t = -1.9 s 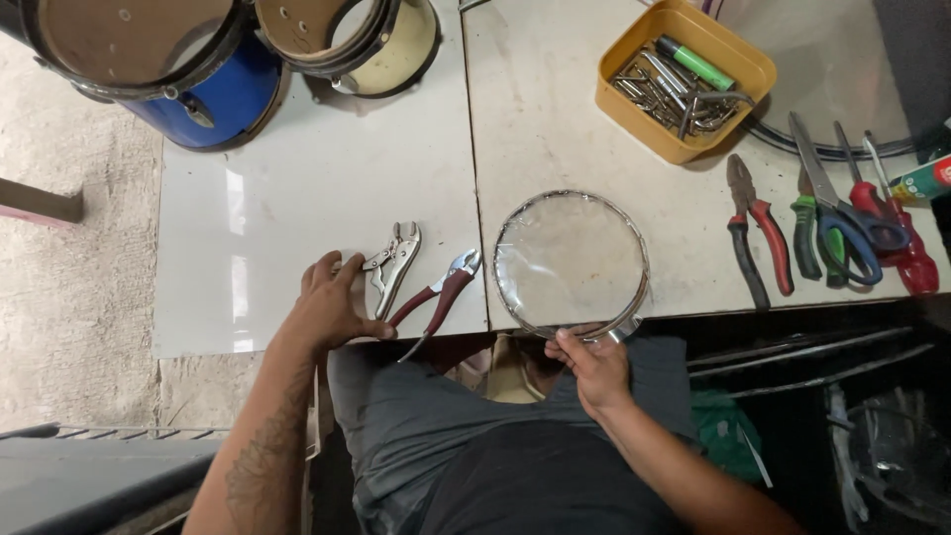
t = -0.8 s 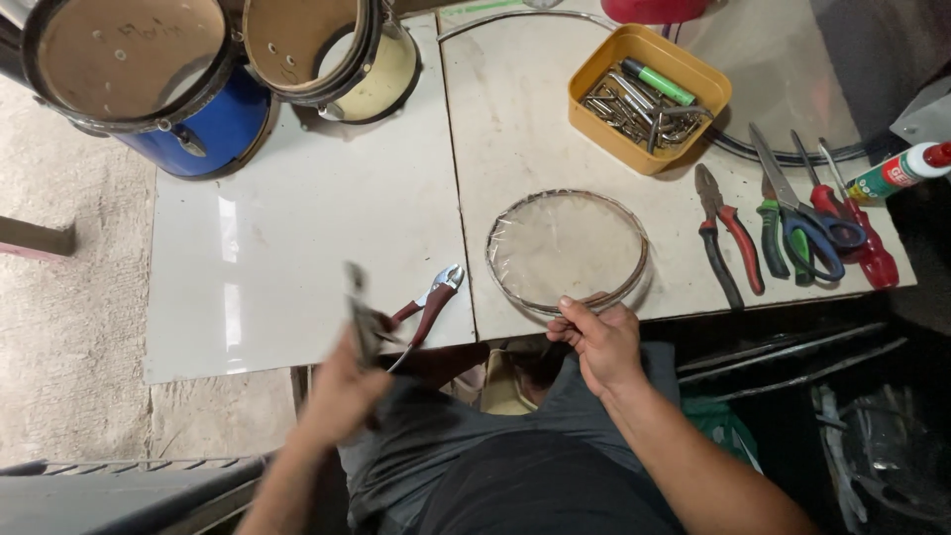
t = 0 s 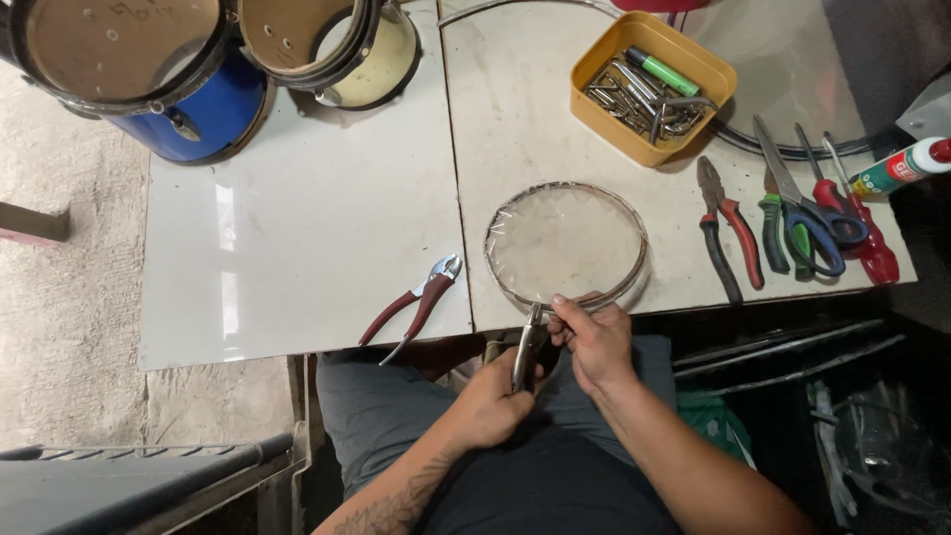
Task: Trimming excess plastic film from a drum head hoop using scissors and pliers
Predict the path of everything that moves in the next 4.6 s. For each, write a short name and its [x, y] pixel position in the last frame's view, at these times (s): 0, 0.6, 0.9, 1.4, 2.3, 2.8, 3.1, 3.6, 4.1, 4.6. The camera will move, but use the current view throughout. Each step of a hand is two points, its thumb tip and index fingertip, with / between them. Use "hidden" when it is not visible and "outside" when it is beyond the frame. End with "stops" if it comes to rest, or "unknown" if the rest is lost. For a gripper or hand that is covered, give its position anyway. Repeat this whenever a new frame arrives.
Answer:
small metal drum hoop with clear film: [566, 247] [567, 251] [565, 254] [561, 260] [554, 263] [558, 250] [557, 250] [563, 251] stops
silver locking pliers: [528, 354] [528, 357] [524, 358] [514, 363] [501, 367] [512, 355] [509, 354] [515, 357] [522, 370] [514, 375]
left hand: [525, 397]/[539, 379] [525, 391]/[535, 377] [524, 390]/[532, 382] [527, 385]/[523, 384] [506, 390]/[504, 395] [517, 372]/[510, 374] [519, 369]/[513, 374] [529, 375]/[518, 382] [532, 404]/[535, 399] [514, 437]/[530, 396]
right hand: [556, 299]/[559, 309] [556, 304]/[563, 311] [551, 310]/[558, 320] [543, 319]/[547, 329] [544, 365]/[545, 365] [534, 358]/[530, 357] [532, 367]/[532, 370] [539, 319]/[545, 341] [550, 324]/[547, 331] [553, 319]/[563, 338]

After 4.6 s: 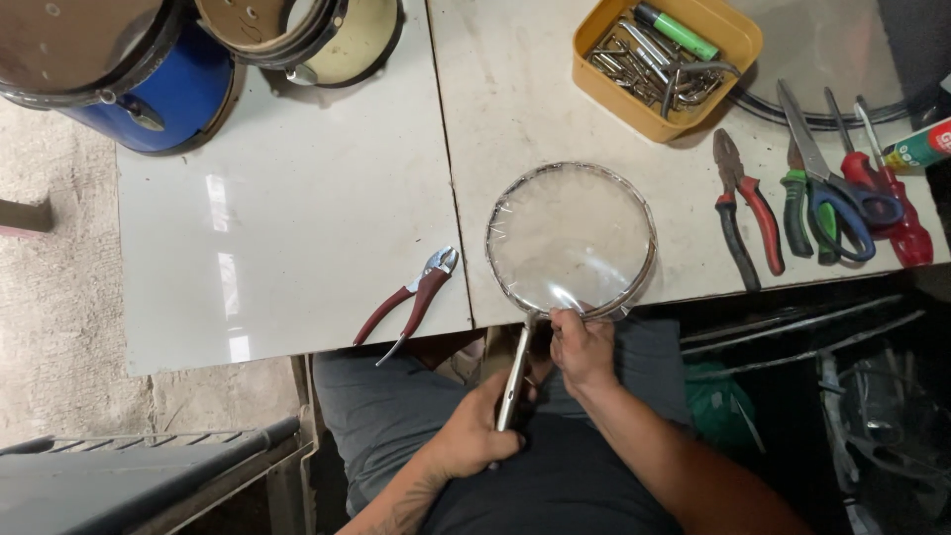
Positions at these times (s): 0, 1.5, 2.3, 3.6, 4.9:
small metal drum hoop with clear film: [571, 242] [568, 243] [568, 215] [569, 255] [568, 250]
silver locking pliers: [516, 376] [523, 374] [535, 331] [561, 383] [558, 379]
maroon-handled slip-joint pliers: [418, 293] [418, 293] [418, 293] [477, 340] [462, 331]
left hand: [518, 442]/[533, 397] [521, 427]/[512, 420] [550, 340]/[522, 374] [472, 396]/[500, 359] [450, 383]/[481, 361]
right hand: [555, 311]/[567, 331] [552, 310]/[563, 332] [517, 411]/[486, 407] [522, 460]/[552, 483] [515, 452]/[552, 473]

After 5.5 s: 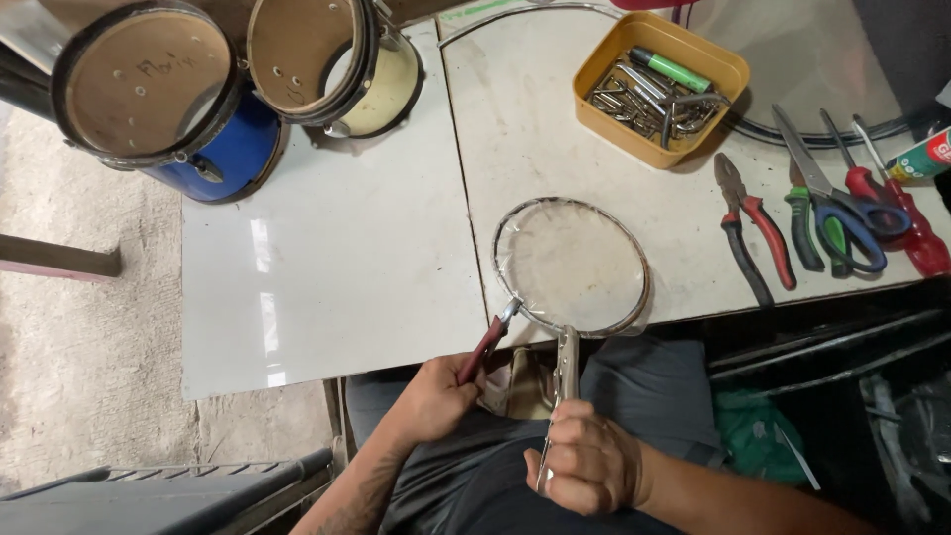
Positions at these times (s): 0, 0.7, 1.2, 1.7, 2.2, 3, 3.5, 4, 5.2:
small metal drum hoop with clear film: [572, 266] [569, 263] [567, 263] [563, 260] [562, 261] [557, 245] [568, 262] [571, 271] [585, 256]
silver locking pliers: [566, 388] [551, 383] [544, 379] [538, 378] [535, 377] [515, 372] [498, 370] [488, 374] [533, 379]
maroon-handled slip-joint pliers: [487, 343] [501, 356] [506, 357] [513, 363] [505, 363] [438, 299] stops
left hand: [468, 392]/[478, 390] [486, 403]/[492, 403] [489, 406]/[496, 402] [498, 411]/[527, 369] [489, 407]/[499, 383] [503, 370]/[503, 387] [496, 397]/[496, 405] [479, 406]/[487, 407] [530, 430]/[539, 409]
right hand: [526, 455]/[552, 483] [515, 445]/[526, 470] [511, 440]/[513, 462] [511, 447]/[507, 465] [509, 442]/[507, 461] [492, 421]/[471, 434] [603, 345]/[599, 345] [594, 356]/[599, 324] [568, 309]/[584, 322]

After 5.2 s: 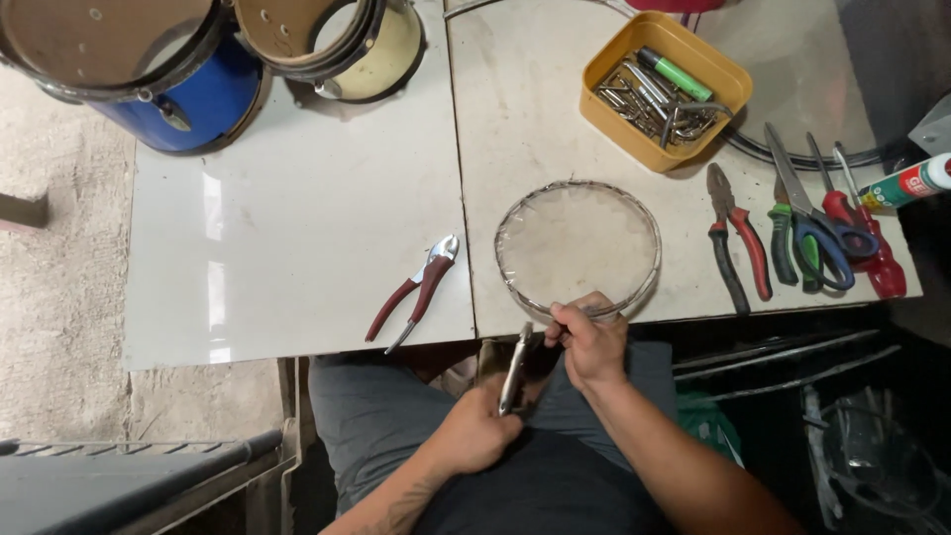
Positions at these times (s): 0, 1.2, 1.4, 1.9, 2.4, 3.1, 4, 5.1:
small metal drum hoop with clear film: [578, 253] [585, 256] [583, 258] [583, 262] [567, 234] [570, 229] [580, 241] [578, 250]
silver locking pliers: [516, 372] [536, 363] [534, 364] [529, 368] [516, 339] [516, 324] [542, 355] [541, 363]
left hand: [510, 423]/[519, 402] [539, 395]/[539, 394] [543, 391]/[535, 396] [542, 392]/[529, 404] [529, 361]/[521, 372] [515, 337]/[504, 353] [413, 323]/[400, 291] [424, 331]/[413, 308]
right hand: [556, 304]/[571, 319] [557, 311]/[568, 321] [555, 315]/[565, 325] [550, 315]/[561, 336] [518, 409]/[522, 392] [485, 408]/[454, 404] [512, 435]/[511, 435] [512, 447]/[508, 444]

